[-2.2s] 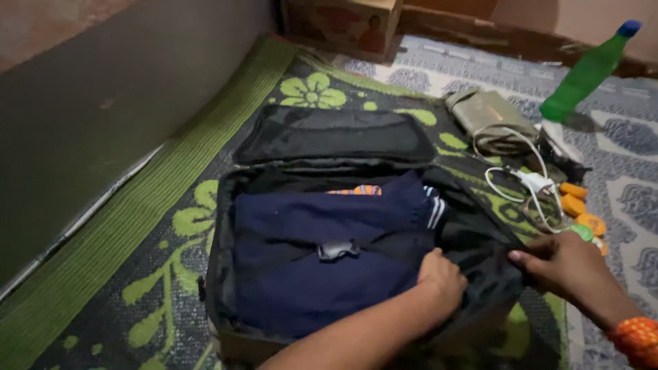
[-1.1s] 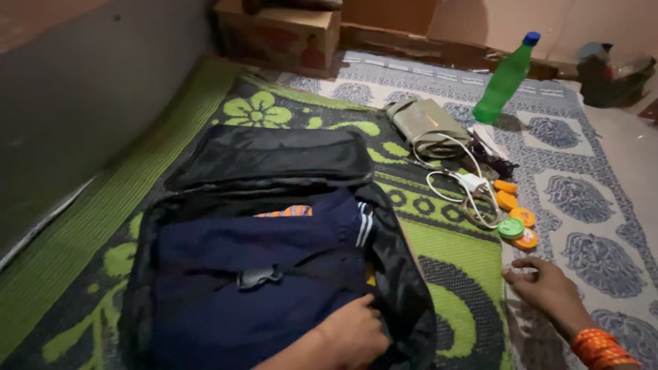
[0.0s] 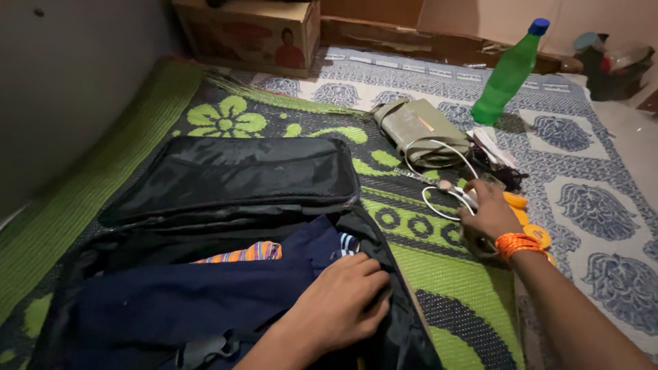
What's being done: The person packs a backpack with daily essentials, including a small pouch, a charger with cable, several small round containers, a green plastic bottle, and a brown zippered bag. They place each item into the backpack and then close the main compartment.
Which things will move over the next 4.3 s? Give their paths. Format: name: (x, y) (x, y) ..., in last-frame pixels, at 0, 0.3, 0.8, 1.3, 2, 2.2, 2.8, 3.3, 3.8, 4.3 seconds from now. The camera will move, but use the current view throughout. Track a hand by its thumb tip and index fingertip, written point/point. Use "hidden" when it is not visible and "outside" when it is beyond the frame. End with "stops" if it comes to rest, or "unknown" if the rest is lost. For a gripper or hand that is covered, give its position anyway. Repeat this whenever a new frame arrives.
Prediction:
olive green purse with strap: (423, 133) (423, 133) (423, 133) (423, 133) (423, 133) (423, 133) (423, 133) (423, 133) (423, 133) (391, 133)
white charger with cable: (468, 200) (475, 220) (489, 274) stops
black sunglasses: (501, 172) (501, 172) (501, 172) (493, 170) (514, 183) (510, 197) (452, 278) stops
small glass perfume bottle with brown cap: hidden hidden hidden (476, 186) (476, 186) (476, 186) (476, 186) (468, 197) (463, 231) (463, 231)
silver metal wristwatch: (437, 184) (432, 189) (432, 212) stops
metal bangle: (481, 242) (485, 264) (494, 284) stops
left hand: (386, 304)/(377, 296) (381, 303)/(370, 298) (384, 274)/(372, 272) (378, 272)/(370, 269) (378, 273)/(367, 274) (378, 274)/(370, 272) (377, 273)/(366, 272) (376, 274)/(365, 275) (378, 271)/(366, 271) (372, 268)/(361, 269)
right hand: (459, 214)/(468, 187) (472, 241)/(474, 214) (498, 269)/(498, 256) (502, 198)/(502, 179) (534, 199)/(547, 188) (521, 208)/(520, 203) (537, 150)/(508, 157) (465, 210)/(477, 192) (491, 175)/(499, 171) (404, 183)/(415, 162)

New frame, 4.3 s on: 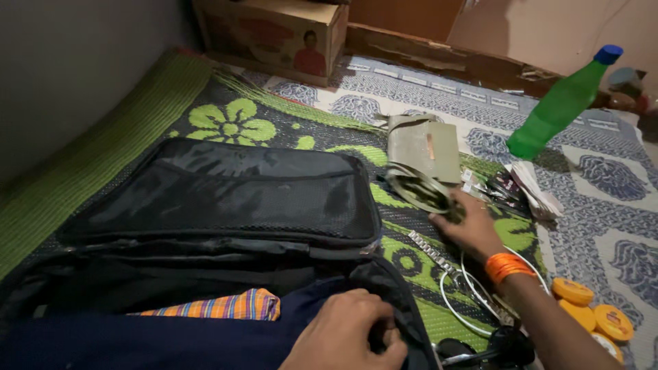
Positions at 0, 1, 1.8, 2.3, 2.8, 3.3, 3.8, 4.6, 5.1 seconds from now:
olive green purse with strap: (423, 159) (422, 182) outside outside outside outside outside outside outside
left hand: (397, 339)/(382, 336) (395, 340)/(384, 338) (196, 349)/(231, 285) (307, 345)/(260, 281) (300, 320)/(255, 269) (340, 319)/(331, 300) (293, 254)/(284, 290) (311, 252)/(300, 259) outside/(324, 337)
right hand: (431, 219)/(445, 195) (447, 194)/(442, 191) outside outside outside outside (275, 335)/(282, 319) (258, 357)/(276, 322) outside

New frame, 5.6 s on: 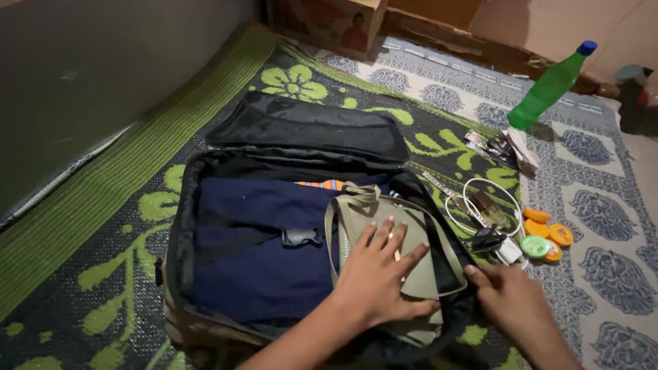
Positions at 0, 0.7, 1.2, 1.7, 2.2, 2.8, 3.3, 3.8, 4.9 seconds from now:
black-lined backpack: (314, 221) (316, 221) (316, 224) (315, 220) (323, 203) stops
small glass perfume bottle with brown cap: (491, 209) (491, 209) (491, 209) (491, 209) (491, 209) (491, 209) (500, 211) (422, 173) (395, 187)
left hand: (431, 309)/(423, 243) (462, 269)/(443, 207) (442, 267)/(431, 247) (408, 260)/(409, 222) (447, 272)/(439, 229) (415, 219)/(413, 184) (347, 173)/(347, 157) (355, 167)/(354, 155) (395, 205)/(388, 172)
right hand: (469, 271)/(474, 277) (471, 262)/(474, 268) (468, 265)/(472, 266) (442, 269)/(448, 272) (470, 273)/(466, 268) (525, 227)/(531, 227) (503, 226)/(511, 211) (439, 193)/(440, 172) (410, 201)/(397, 175)

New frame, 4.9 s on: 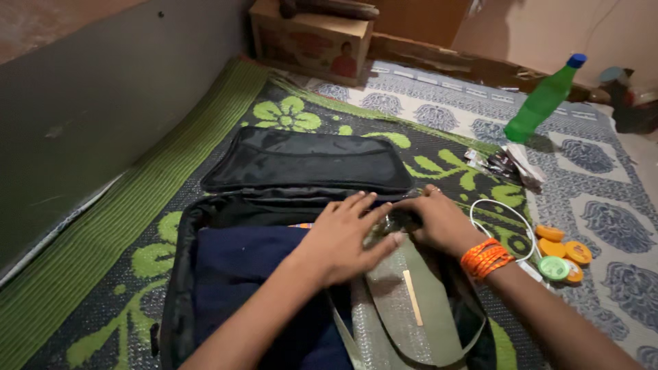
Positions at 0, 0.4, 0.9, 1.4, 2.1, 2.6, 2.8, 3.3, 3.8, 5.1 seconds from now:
black-lined backpack: (314, 257) (314, 257) (314, 257) (319, 224) (323, 217) (317, 252) stops
white charger with cable: (522, 262) (522, 262) (522, 262) (522, 262) (522, 262) (523, 275) (526, 284) (541, 237) (555, 351) (441, 300)
left hand: (398, 245)/(387, 206) (402, 275)/(391, 230) (259, 158)/(235, 149) (223, 177)/(205, 165) (214, 161)/(189, 144) (312, 156)/(317, 147) (359, 170)/(366, 164) (447, 264)/(433, 255) (437, 261)/(424, 255) (380, 242)/(386, 229)
right hand: (413, 232)/(396, 205) (415, 228)/(401, 207) (451, 175)/(442, 186) (405, 174)/(408, 167) (425, 166)/(426, 162) (516, 286)/(515, 264) (516, 303)/(524, 276) (527, 231)/(522, 220) (458, 229)/(464, 204) (438, 358)/(418, 322)

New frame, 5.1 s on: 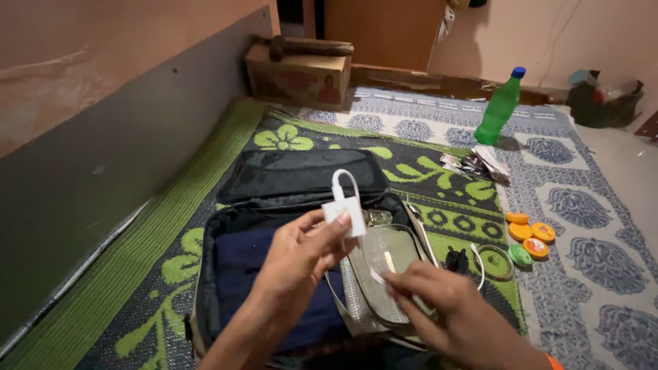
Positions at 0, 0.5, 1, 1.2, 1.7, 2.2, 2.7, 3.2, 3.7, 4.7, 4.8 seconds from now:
white charger with cable: (344, 217) (377, 261) (369, 252) (358, 240) (384, 288) (352, 224) (388, 287) (348, 232) (396, 283) (355, 251) (358, 254)
left hand: (341, 219)/(350, 214) (378, 275)/(380, 252) (369, 267)/(372, 244) (364, 256)/(362, 233) (380, 308)/(387, 278) (359, 243)/(351, 220) (379, 310)/(382, 275) (353, 253)/(347, 232) (387, 312)/(389, 276) (363, 274)/(353, 246) (363, 281)/(354, 250)
right hand: (393, 303)/(378, 279) (411, 254)/(405, 238) (388, 277)/(376, 278) (376, 319)/(375, 298) (411, 243)/(409, 236) (383, 316)/(367, 306) (416, 247)/(409, 237) (407, 310)/(393, 296) (418, 235)/(412, 222) (431, 303)/(428, 287) (448, 278)/(447, 267)

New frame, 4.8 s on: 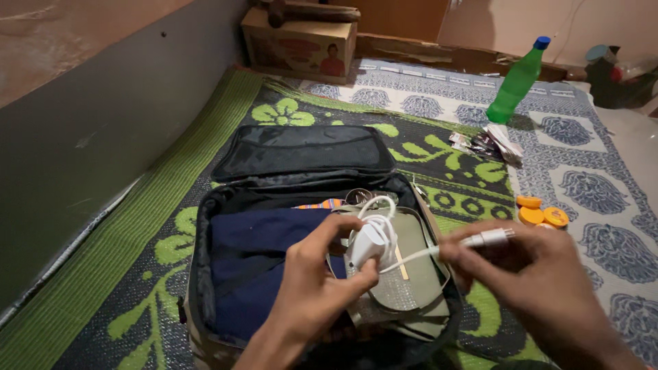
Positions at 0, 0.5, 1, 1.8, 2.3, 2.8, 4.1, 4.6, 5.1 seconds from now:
white charger with cable: (372, 241) (391, 263) (390, 272) (384, 276) (379, 266) (385, 273) (378, 307) (378, 299) (381, 285)
left hand: (372, 267)/(362, 233) (363, 278)/(393, 230) (371, 293)/(389, 244) (365, 307)/(380, 248) (372, 294)/(373, 236) (380, 302)/(381, 242) (360, 282)/(366, 277) (365, 296)/(363, 282) (338, 318)/(346, 289)
right hand: (462, 263)/(460, 252) (409, 241)/(399, 234) (399, 255)/(392, 251) (396, 252)/(405, 237) (389, 293)/(389, 241) (386, 270)/(384, 257) (388, 288)/(379, 280) (384, 278)/(373, 272) (377, 271)/(373, 260)

